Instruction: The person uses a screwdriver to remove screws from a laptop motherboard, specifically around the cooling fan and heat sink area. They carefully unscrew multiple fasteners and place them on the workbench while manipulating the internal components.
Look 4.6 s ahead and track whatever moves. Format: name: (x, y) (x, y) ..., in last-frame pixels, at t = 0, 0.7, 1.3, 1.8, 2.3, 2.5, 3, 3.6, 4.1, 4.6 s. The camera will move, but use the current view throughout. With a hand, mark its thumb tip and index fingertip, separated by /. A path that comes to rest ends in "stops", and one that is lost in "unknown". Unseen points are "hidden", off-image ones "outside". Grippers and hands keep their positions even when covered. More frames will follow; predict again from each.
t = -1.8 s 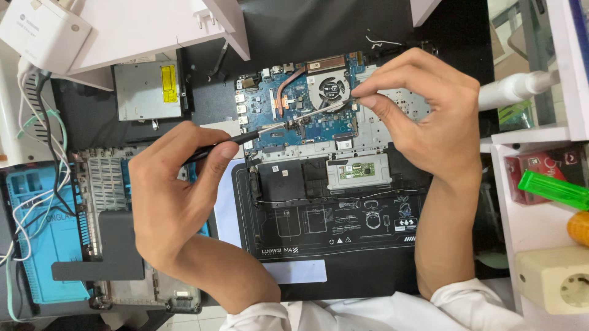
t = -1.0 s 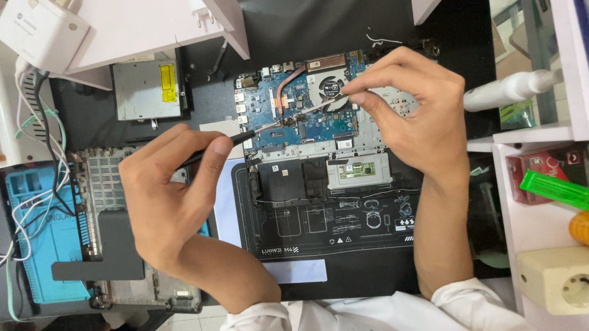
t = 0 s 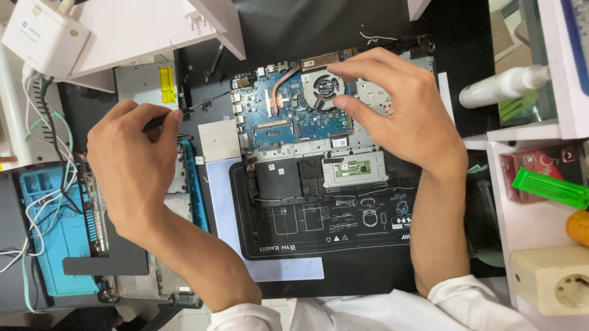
black-handled screwdriver: (189, 110) (195, 102) (195, 98) (197, 93) (195, 91) (194, 91) (193, 88) (199, 81) (198, 77) (196, 83)
left hand: (177, 115)/(168, 114) (191, 100)/(176, 103) (190, 99)/(178, 95) (195, 94)/(181, 88) (184, 88)/(184, 76) (182, 90)/(157, 100) (181, 91)/(170, 86) (202, 89)/(177, 76) (203, 83)/(168, 76) (189, 73)/(168, 79)

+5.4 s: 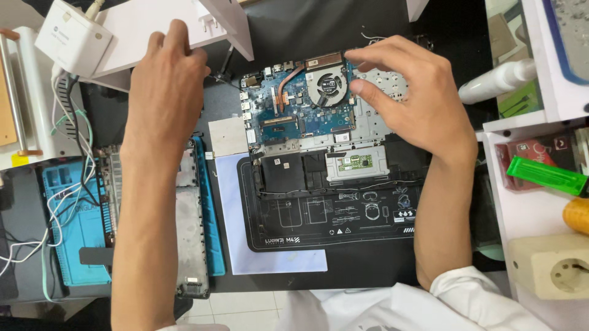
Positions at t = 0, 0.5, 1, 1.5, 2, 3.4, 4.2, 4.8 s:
black-handled screwdriver: (210, 75) (214, 157) (228, 163) stops
left hand: (206, 71)/(196, 68) (214, 173)/(213, 181) (259, 179)/(241, 166) (261, 184)/(254, 168) (262, 175)/(254, 162) (368, 39)/(373, 31) (360, 44)/(370, 41) (359, 44)/(368, 45)
right hand: (353, 87)/(356, 57) (364, 111)/(367, 94) (364, 135)/(360, 108) (406, 153)/(422, 127) (417, 87)/(406, 57) (394, 52)/(395, 21) (395, 54)/(386, 32) (396, 57)/(380, 35)

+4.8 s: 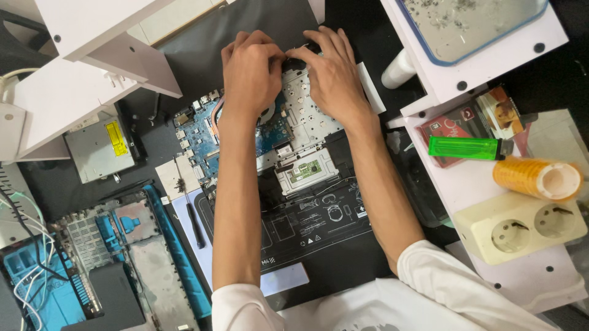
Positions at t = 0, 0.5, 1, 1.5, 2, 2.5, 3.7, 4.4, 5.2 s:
small white-labelled wireless card: hidden hidden hidden hidden hidden hidden (288, 64) (282, 69) (274, 74)
left hand: (274, 62)/(283, 60) (246, 75)/(260, 58) (246, 162)/(245, 142) (198, 255)/(195, 242) (186, 277)/(168, 269) (163, 212)/(158, 202) (241, 88)/(246, 77) (249, 88)/(253, 80) (248, 90)/(253, 82)
right hand: (311, 65)/(289, 49) (318, 75)/(282, 57) (315, 76)/(280, 63) (302, 80)/(280, 65) (301, 80)/(283, 67) (308, 73)/(290, 50) (292, 65)/(295, 57) (285, 59)/(280, 50) (273, 60)/(268, 55)

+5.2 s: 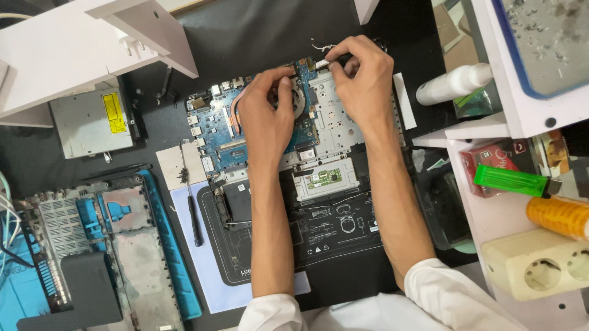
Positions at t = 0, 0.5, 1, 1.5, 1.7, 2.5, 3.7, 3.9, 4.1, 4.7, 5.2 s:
left hand: (284, 78)/(289, 70) (285, 77)/(289, 70) (285, 78)/(287, 68) (284, 77)/(288, 69) (284, 77)/(288, 69) (284, 78)/(288, 68) (285, 77)/(289, 70) (287, 79)/(290, 71) (288, 79)/(291, 71) (291, 81)/(294, 71) (306, 88)/(304, 65)
right hand: (322, 49)/(320, 43) (328, 52)/(324, 44) (326, 55)/(323, 49) (325, 54)/(324, 42) (325, 52)/(324, 40) (323, 49)/(321, 34) (317, 55)/(310, 39) (319, 59)/(312, 46) (323, 64)/(316, 52) (339, 71)/(326, 54) (339, 69)/(330, 58)

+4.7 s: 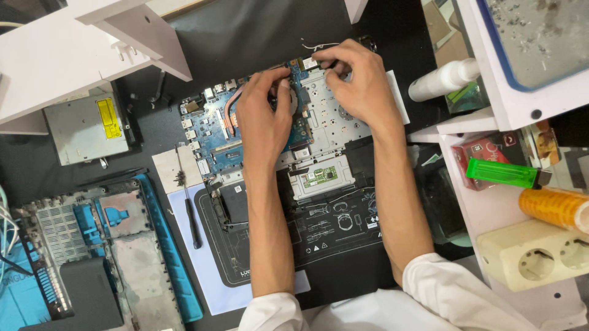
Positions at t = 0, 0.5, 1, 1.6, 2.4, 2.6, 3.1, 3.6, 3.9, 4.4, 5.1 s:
black-handled screwdriver: (187, 198) (187, 198) (187, 198) (187, 198) (187, 198) (187, 198) (187, 198) (187, 198) (187, 198) (184, 196) (239, 141)
left hand: (284, 82)/(286, 72) (298, 88)/(296, 66) (308, 94)/(303, 60) (309, 93)/(302, 57) (295, 96)/(294, 67) (289, 99)/(294, 66) (297, 105)/(301, 59) (307, 108)/(299, 85) (225, 195)/(228, 193) (192, 223)/(184, 224) (199, 169)/(186, 160)
right hand: (331, 71)/(317, 55) (331, 69)/(322, 59) (334, 78)/(320, 62) (333, 82)/(317, 66) (336, 83)/(318, 64) (336, 85)/(318, 64) (336, 87)/(315, 69) (334, 85)/(317, 67) (323, 90)/(314, 66) (321, 93)/(314, 67) (317, 128)/(320, 97)

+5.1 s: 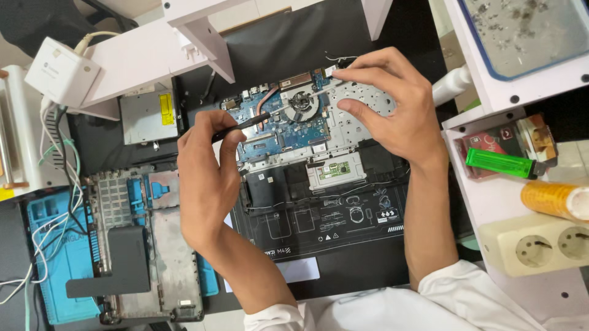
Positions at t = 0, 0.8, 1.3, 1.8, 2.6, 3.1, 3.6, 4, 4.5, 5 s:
black-handled screwdriver: (271, 114) (293, 109) (300, 106) (301, 104) (281, 100) (282, 101) (292, 104) (298, 105) stops
left hand: (238, 130)/(229, 121) (251, 112)/(247, 108) (257, 108)/(255, 108) (255, 99)/(253, 115) (231, 97)/(233, 103) (232, 98)/(234, 104) (241, 98)/(246, 116) (248, 99)/(253, 117) (251, 98)/(253, 119) (254, 99)/(254, 117)
right hand: (336, 104)/(340, 75) (336, 108)/(335, 86) (341, 101)/(341, 88) (344, 97)/(346, 86) (376, 69)/(387, 62) (375, 70)/(385, 63) (353, 84)/(362, 72) (341, 89)/(340, 78) (342, 102)/(346, 93) (344, 97)/(350, 93)

